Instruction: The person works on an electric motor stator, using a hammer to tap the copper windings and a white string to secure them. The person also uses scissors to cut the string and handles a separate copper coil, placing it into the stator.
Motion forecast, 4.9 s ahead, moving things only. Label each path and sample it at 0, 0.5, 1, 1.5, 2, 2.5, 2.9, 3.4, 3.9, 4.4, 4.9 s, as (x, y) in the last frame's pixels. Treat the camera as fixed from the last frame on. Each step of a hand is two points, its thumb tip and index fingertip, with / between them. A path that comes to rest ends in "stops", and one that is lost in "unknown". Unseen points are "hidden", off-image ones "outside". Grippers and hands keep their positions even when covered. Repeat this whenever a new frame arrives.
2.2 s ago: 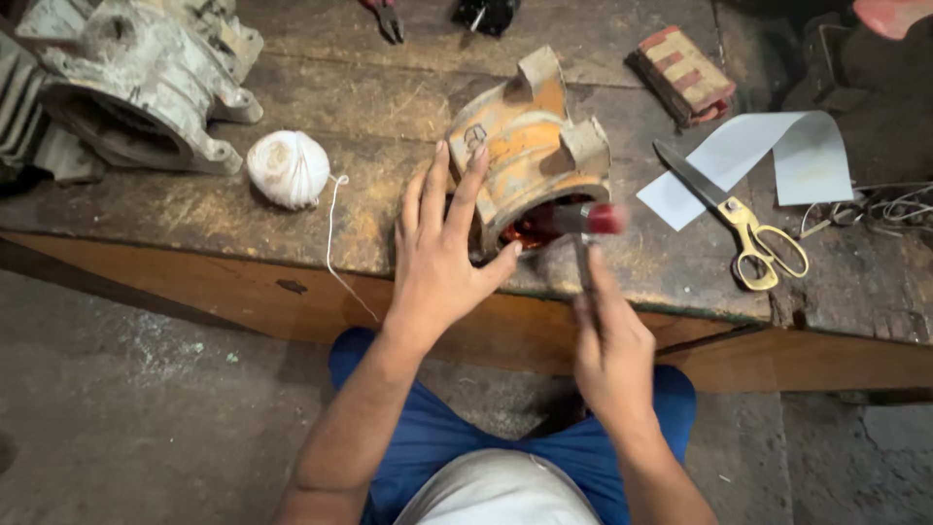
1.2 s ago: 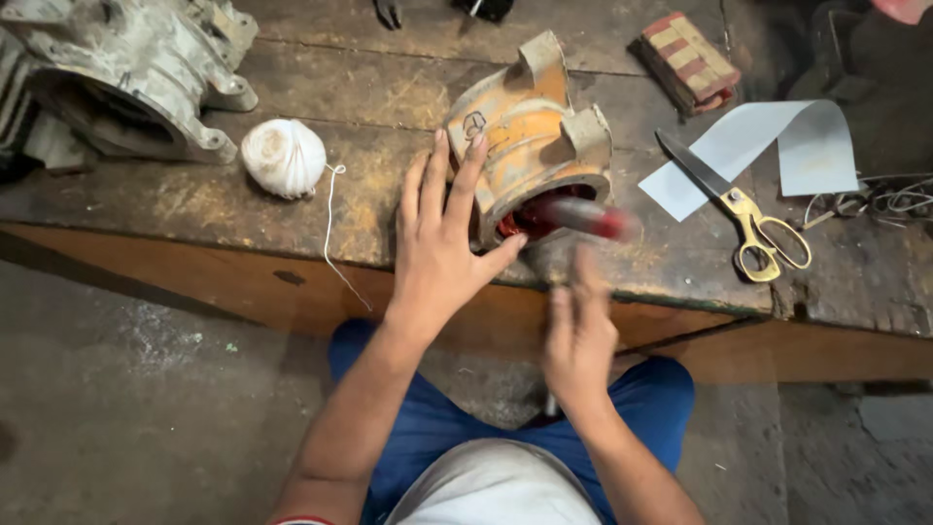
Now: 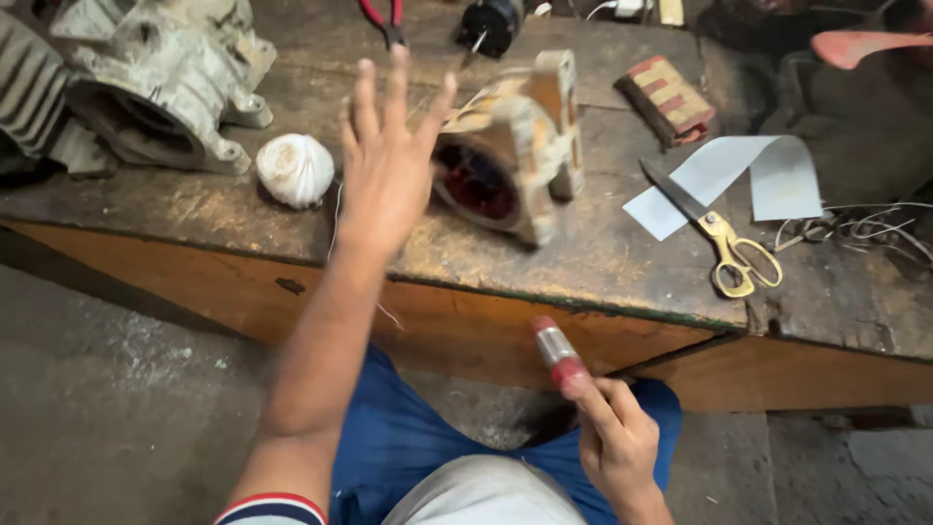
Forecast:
orange motor stator housing: (504, 152) (502, 150) (508, 190) (478, 182) (481, 186) (485, 186) (482, 194) (485, 186) (488, 186) (483, 181) (484, 179)
red-tipped hammer with metal handle: (573, 379) (621, 369) (637, 359) (620, 360) (552, 292) (545, 320) (555, 290) (581, 289) (521, 288) (538, 282) (584, 301)
left hand: (398, 147)/(448, 71) (626, 94)/(571, 26) (527, 222)/(501, 202) (484, 276)/(461, 259) (491, 270)/(487, 248) (487, 271)/(486, 249) (500, 282)/(494, 249) (495, 279)/(465, 257) (494, 275)/(467, 250) (492, 267)/(459, 244) (500, 270)/(456, 242)
right hand: (584, 399)/(573, 380) (615, 402)/(628, 371) (627, 395)/(645, 357) (603, 354)/(625, 302) (577, 349)/(545, 295) (562, 333)/(533, 324) (581, 335)/(567, 294) (574, 323)/(583, 285) (524, 327)/(530, 294) (527, 327)/(537, 297) (568, 340)/(583, 310)

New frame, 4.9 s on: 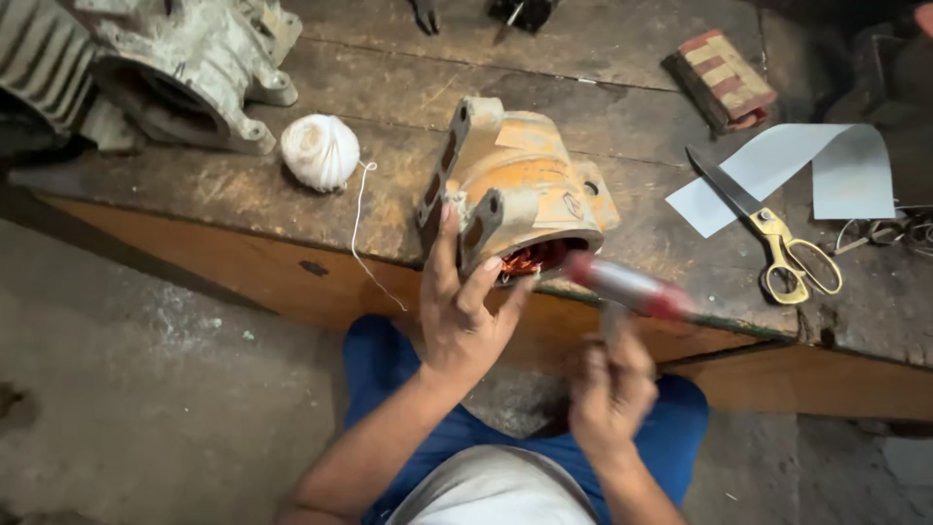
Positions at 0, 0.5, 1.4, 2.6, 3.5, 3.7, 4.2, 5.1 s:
orange motor stator housing: (516, 190) (509, 198) (548, 175) (564, 175) stops
red-tipped hammer with metal handle: (615, 315) (577, 323) (694, 226) (720, 251) stops
loose length of white string: (354, 248) (354, 248) (354, 248) (354, 248) (354, 248) (354, 248) (354, 248) (363, 267)
left hand: (528, 284)/(486, 263) (513, 278)/(478, 259) (623, 162)/(554, 94) (553, 254)/(542, 230) (554, 259)/(544, 242) (549, 244)/(541, 212) (550, 245)/(541, 236) (389, 294)/(389, 292)
right hand: (596, 354)/(613, 324) (587, 351)/(573, 335) (692, 238)/(692, 202) (660, 267)/(674, 247) (571, 274)/(577, 246) (589, 278)/(580, 253) (594, 268)/(583, 241) (485, 377)/(490, 338)

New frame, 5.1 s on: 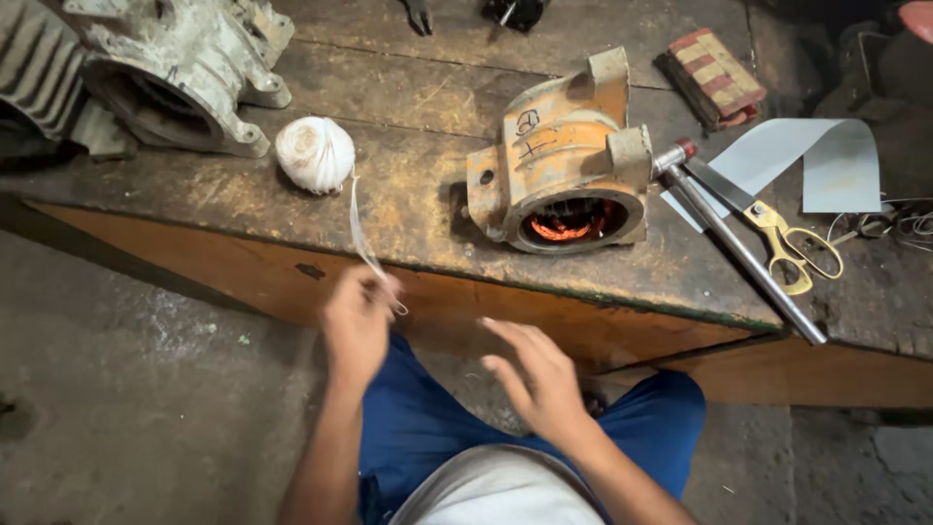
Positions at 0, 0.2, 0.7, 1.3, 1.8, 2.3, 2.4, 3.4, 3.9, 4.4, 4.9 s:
ball of white string: (315, 153) (315, 153) (313, 133) (298, 123) stops
loose length of white string: (364, 255) (427, 273) (467, 295) (494, 325) (555, 391) (551, 359) (548, 355) (557, 321) (541, 283) (547, 293) (522, 259)
left hand: (391, 283)/(391, 281) (454, 311)/(443, 303) (344, 153)/(331, 107) (581, 425)/(591, 392) (539, 384)/(536, 376) (543, 264)/(547, 244) (542, 263)/(544, 247) (544, 245)/(533, 241) (538, 310)/(538, 313) (534, 284)/(553, 269) (522, 276)/(527, 256)
right hand: (488, 363)/(493, 323) (467, 351)/(465, 307) (583, 413)/(584, 428) (586, 432)/(588, 424) (654, 417)/(650, 429) (604, 269)/(602, 256) (597, 258)/(598, 247) (567, 233)/(569, 227) (515, 370)/(524, 355) (566, 334)/(552, 326) (565, 244)/(556, 224)

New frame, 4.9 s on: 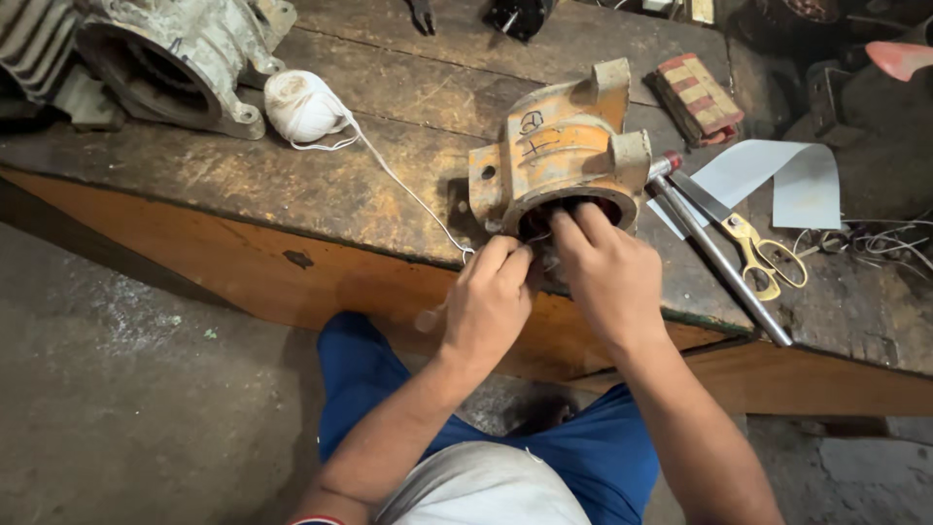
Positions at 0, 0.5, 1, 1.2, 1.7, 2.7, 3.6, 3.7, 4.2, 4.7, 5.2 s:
loose length of white string: (534, 245) (538, 246) (538, 253) (541, 249) (553, 261) (572, 305) (550, 280) (566, 285) (561, 271) (559, 260) (550, 261)
left hand: (523, 269)/(529, 250) (528, 263)/(528, 243) (549, 258)/(535, 251) (538, 265)/(534, 241) (546, 266)/(541, 264) (597, 250)/(562, 250) (556, 331)/(547, 318) (558, 367)/(559, 347) (564, 249)/(552, 247) (542, 287)/(544, 267) (497, 263)/(489, 260)
right hand: (567, 239)/(559, 219) (574, 234)/(568, 233) (571, 234)/(566, 235) (573, 240)/(567, 227) (571, 286)/(554, 277) (561, 330)/(564, 319) (567, 385)/(561, 362) (570, 353)/(563, 328) (540, 333)/(547, 312) (575, 305)/(556, 274) (599, 275)/(604, 260)

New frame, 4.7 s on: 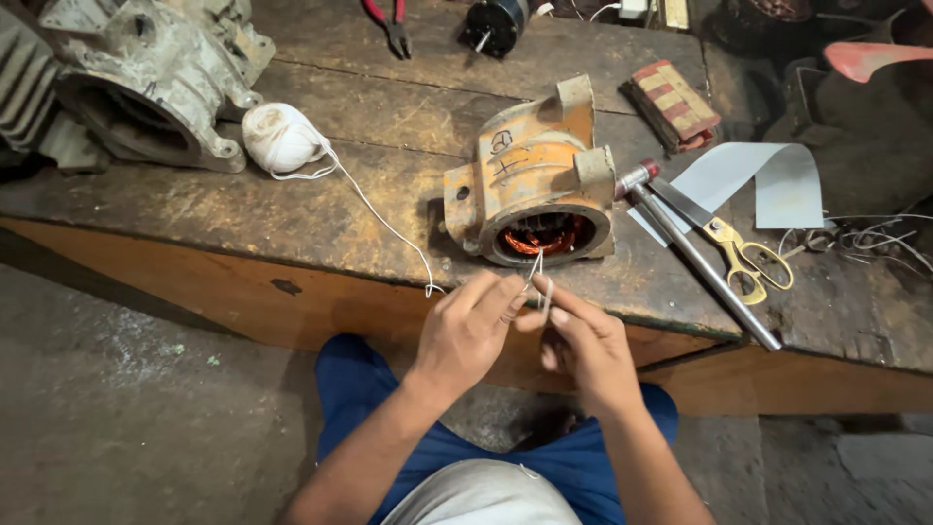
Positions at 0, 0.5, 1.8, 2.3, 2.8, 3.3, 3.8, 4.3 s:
orange motor stator housing: (535, 175) (535, 175) (535, 175) (535, 175) (535, 175) (535, 175) (535, 175) (545, 149)
gold-handled scissors: (719, 232) (719, 232) (733, 228) (621, 381) (543, 341) (541, 339) (595, 375) (761, 238)
loose length of white string: (538, 273) (528, 275) (534, 262) (537, 264) (540, 263) (541, 261) (427, 248) (473, 291)
left hand: (521, 301)/(521, 281) (475, 280)/(466, 278) (570, 274)/(522, 267) (543, 267)/(533, 262) (537, 273)/(536, 270) (533, 266)/(532, 264) (506, 261)/(497, 265) (471, 184)/(469, 172)
right hand: (558, 316)/(538, 285) (579, 284)/(582, 270) (759, 276)/(784, 271) (594, 435)/(599, 432) (590, 380)/(543, 397) (594, 376)/(547, 397) (587, 429)/(574, 425) (750, 273)/(782, 280)

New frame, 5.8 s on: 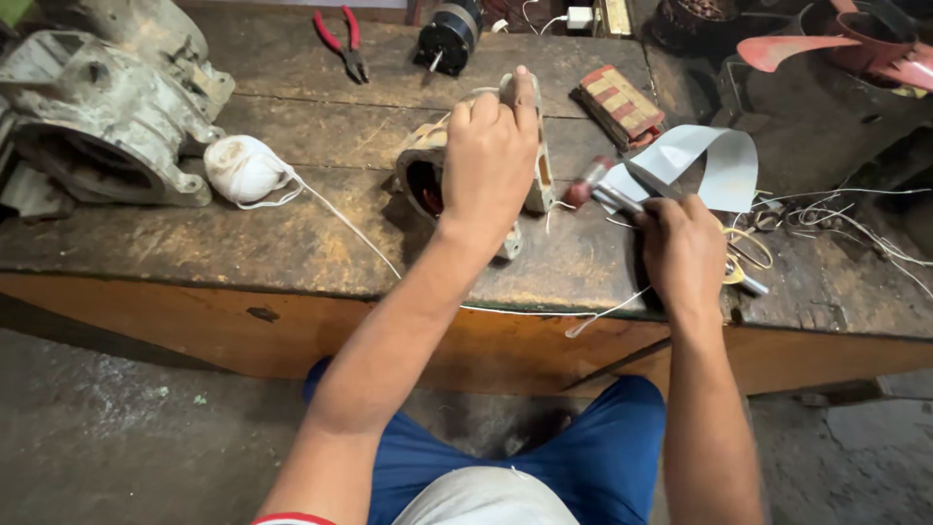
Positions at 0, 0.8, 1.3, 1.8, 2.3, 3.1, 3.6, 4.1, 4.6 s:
orange motor stator housing: (474, 168) (497, 198) (486, 186) (473, 188) stops
loose length of white string: (503, 311) (503, 311) (503, 311) (503, 311) (503, 311) (503, 311) (503, 311) (412, 301) (407, 302)
left hand: (520, 120)/(523, 67) (520, 175)/(510, 153) (470, 189)/(470, 163) (467, 264)/(466, 249) (459, 261)/(454, 245) (475, 252)/(451, 238) (435, 279)/(442, 258) (450, 339)/(444, 334) (365, 281)/(397, 292)
right hand: (643, 211)/(652, 200) (661, 207)/(666, 201) (520, 294)/(518, 272) (504, 277)/(497, 249) (501, 272)/(488, 245) (500, 262)/(496, 244) (505, 278)/(518, 247) (476, 300)/(472, 276) (475, 291)/(464, 273)

